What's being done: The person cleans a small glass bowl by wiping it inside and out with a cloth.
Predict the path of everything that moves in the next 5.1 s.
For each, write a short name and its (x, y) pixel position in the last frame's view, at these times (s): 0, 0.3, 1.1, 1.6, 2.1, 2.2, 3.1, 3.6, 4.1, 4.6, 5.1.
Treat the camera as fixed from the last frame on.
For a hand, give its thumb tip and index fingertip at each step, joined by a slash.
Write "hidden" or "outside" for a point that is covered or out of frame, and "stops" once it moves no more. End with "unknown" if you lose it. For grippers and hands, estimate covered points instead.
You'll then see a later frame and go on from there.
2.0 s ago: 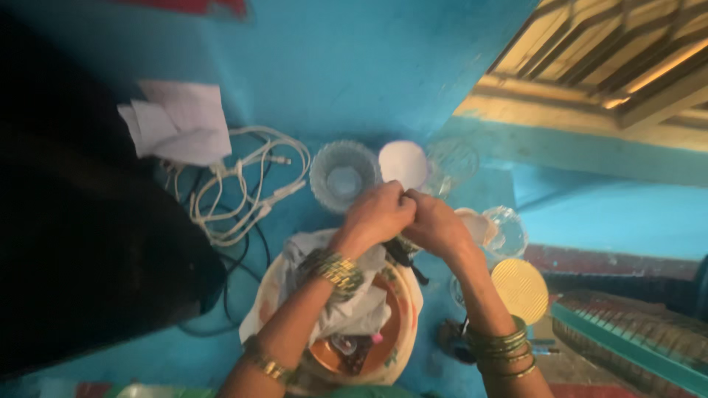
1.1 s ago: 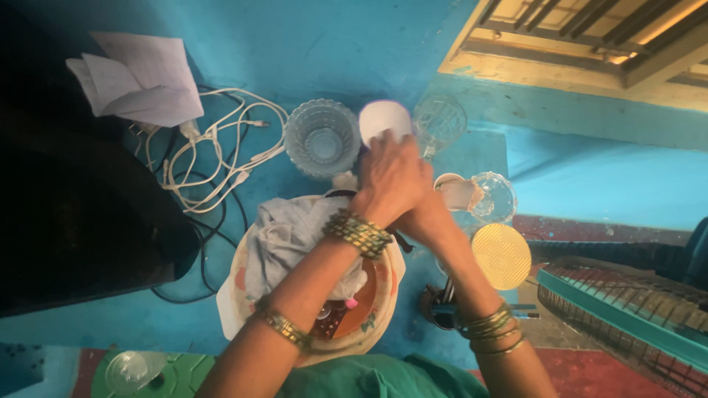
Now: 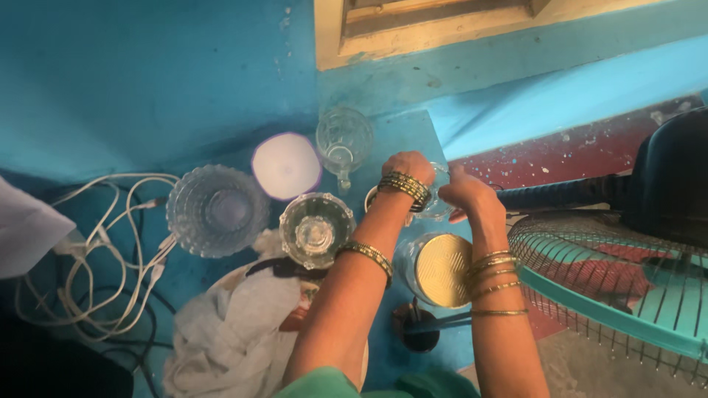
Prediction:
small clear glass bowl with beaded rim: (316, 229) (316, 229) (316, 229) (316, 229) (316, 229) (316, 229) (323, 218) (152, 303) outside outside outside
small clear glass bowl: (435, 192) (431, 184) (421, 144) (421, 144) (406, 162) stops
light grey cloth: (232, 332) (232, 332) (232, 332) (232, 332) (232, 332) (232, 332) (232, 332) (232, 332) (226, 349) (186, 379) outside
left hand: (422, 168)/(418, 170) (416, 166)/(413, 167) (419, 144)/(398, 136) (425, 149)/(391, 126) (428, 130)/(419, 122) (418, 135)/(412, 125) (326, 212)/(317, 209) (88, 320)/(141, 259) outside/(55, 358) outside outside
right hand: (449, 194)/(455, 170) (448, 188)/(447, 164) (426, 148)/(428, 124) (431, 150)/(430, 123) (431, 122)/(425, 102) (426, 131)/(419, 114) (326, 245)/(328, 231) (175, 389)/(133, 380) (232, 332)/(222, 305) (145, 390)/(157, 368) outside

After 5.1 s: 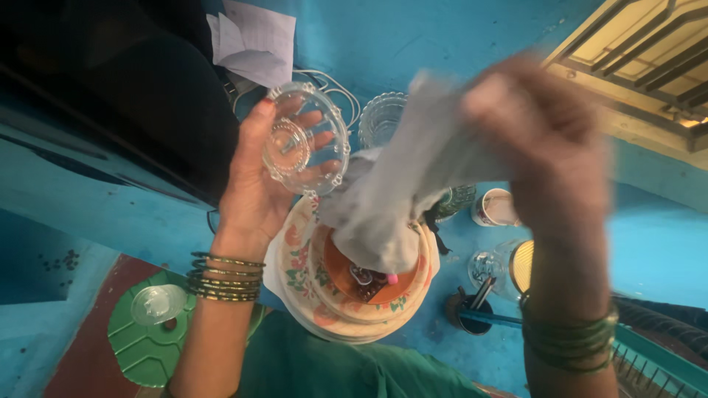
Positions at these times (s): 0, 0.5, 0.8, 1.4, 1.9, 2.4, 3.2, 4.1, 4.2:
small clear glass bowl with beaded rim: (303, 139) (327, 149) (349, 149) (382, 158) (373, 150) (380, 156) (379, 159) (389, 148) (383, 161)
light grey cloth: (404, 171) (360, 176) (369, 193) (381, 189) (384, 202) (384, 197) (392, 212) (382, 217) (384, 212)
left hand: (262, 103)/(295, 103) (316, 120)/(335, 112) (333, 128)/(345, 122) (370, 121)/(383, 122) (360, 120)/(382, 135) (366, 129)/(382, 138) (365, 128)/(376, 136) (371, 123)/(380, 130) (377, 126)/(385, 137)
right hand: (456, 120)/(450, 119) (365, 133)/(356, 127) (334, 252)/(335, 179) (331, 220)/(348, 185) (349, 204)/(359, 172) (343, 221)/(359, 173) (368, 183)/(364, 155) (369, 161)/(367, 138) (352, 192)/(359, 154)

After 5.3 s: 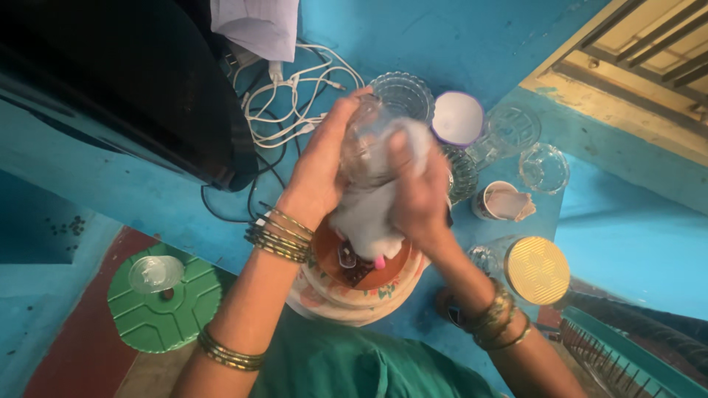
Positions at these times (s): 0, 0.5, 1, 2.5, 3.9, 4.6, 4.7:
small clear glass bowl with beaded rim: (367, 142) (364, 146) hidden (341, 126) (364, 127) (377, 133) (378, 133)
light grey cloth: (378, 188) (395, 165) (369, 202) (396, 205) (369, 203) (376, 202) (378, 205)
left hand: (350, 100)/(369, 105) (353, 105)/(340, 143) (336, 98)/(345, 129) (302, 120)/(327, 151) (336, 105)/(342, 145) (345, 94)/(352, 130) (348, 98)/(352, 134)
right hand: (398, 143)/(385, 135) (457, 111)/(426, 101) (377, 107)/(368, 93) (360, 124)/(353, 104) (377, 80)/(370, 117) (395, 65)/(384, 107) (395, 69)/(385, 111)

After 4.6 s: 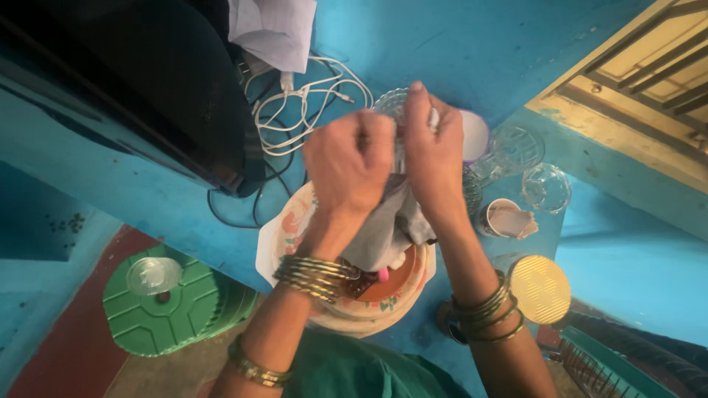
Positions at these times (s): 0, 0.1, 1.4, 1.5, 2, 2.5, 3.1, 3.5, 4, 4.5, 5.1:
small clear glass bowl with beaded rim: (395, 149) (395, 149) (353, 192) (357, 199) (364, 215) (363, 223) (357, 234) (342, 175) (353, 196) (370, 207) (372, 189)
light grey cloth: (389, 216) (391, 219) (410, 197) (411, 179) (388, 190) (403, 166) (401, 134) (410, 175) (411, 203) (410, 154) (406, 147)
left hand: (367, 111)/(370, 145) (369, 115)/(370, 149) (327, 116)/(322, 147) (334, 116)/(326, 150) (361, 153)/(359, 170) (380, 162)/(389, 181) (395, 169)/(396, 178) (329, 116)/(339, 129) (368, 110)/(377, 128) (386, 139)/(390, 129) (379, 117)/(389, 116)
right hand: (415, 86)/(401, 125) (415, 90)/(402, 129) (473, 119)/(472, 118) (476, 116)/(454, 126) (405, 206)/(404, 183) (446, 126)/(436, 136) (457, 82)/(430, 87) (484, 139)/(449, 135) (396, 184)/(395, 176) (434, 120)/(412, 109) (431, 146)/(437, 145)

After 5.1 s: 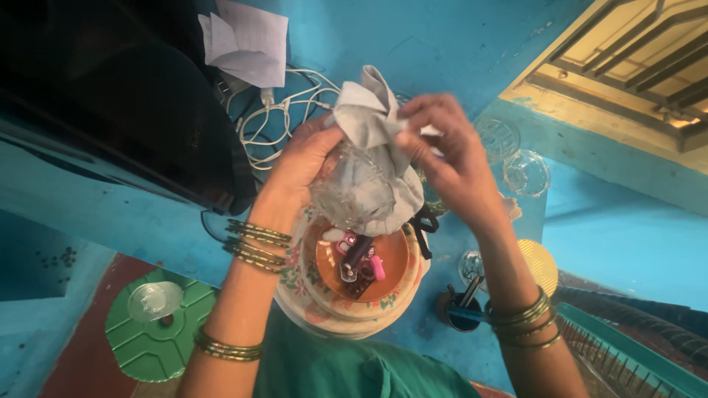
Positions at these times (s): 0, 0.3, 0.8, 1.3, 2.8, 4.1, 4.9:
small clear glass bowl with beaded rim: (351, 188) (334, 191) (336, 196) (341, 196) (352, 169) hidden (340, 117)
light grey cloth: (376, 144) (389, 136) (391, 150) (400, 148) (405, 167) (385, 150) (375, 133)
left hand: (349, 119)/(359, 117) (340, 120)/(346, 123) (349, 124)/(346, 139) (354, 119)/(346, 137) (360, 102)/(355, 117) (359, 113)/(364, 152) (315, 114)/(343, 132)
right hand: (397, 140)/(403, 138) (504, 108)/(493, 112) (419, 152)/(422, 102) (461, 125)/(456, 126) (441, 138)/(416, 133) (388, 113)/(370, 126) (351, 156)/(352, 129)

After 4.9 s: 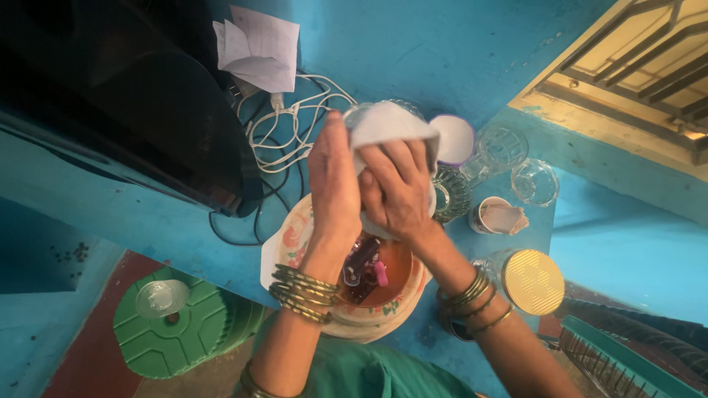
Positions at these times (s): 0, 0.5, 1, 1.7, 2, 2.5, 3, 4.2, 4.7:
small clear glass bowl with beaded rim: (357, 124) (353, 127) (359, 126) (348, 132) (348, 133) (346, 132) (334, 139) (356, 171) (354, 142)
light grey cloth: (393, 142) (386, 159) (385, 153) (378, 154) (380, 160) (371, 167) (362, 163) (386, 189) (382, 169)
left hand: (332, 121)/(360, 139) (326, 112)/(361, 124) (325, 123)/(345, 126) (318, 124)/(344, 134) (311, 116)/(342, 121) (329, 119)/(354, 118) (310, 129)/(330, 124) (322, 129)/(340, 139) (311, 130)/(326, 149)
right hand: (367, 164)/(369, 136) (354, 161)/(348, 140) (401, 147)/(400, 112) (394, 116)/(367, 108) (360, 167)/(360, 127) (389, 110)/(367, 108) (345, 161)/(338, 143) (360, 136)/(347, 135) (405, 129)/(389, 101)

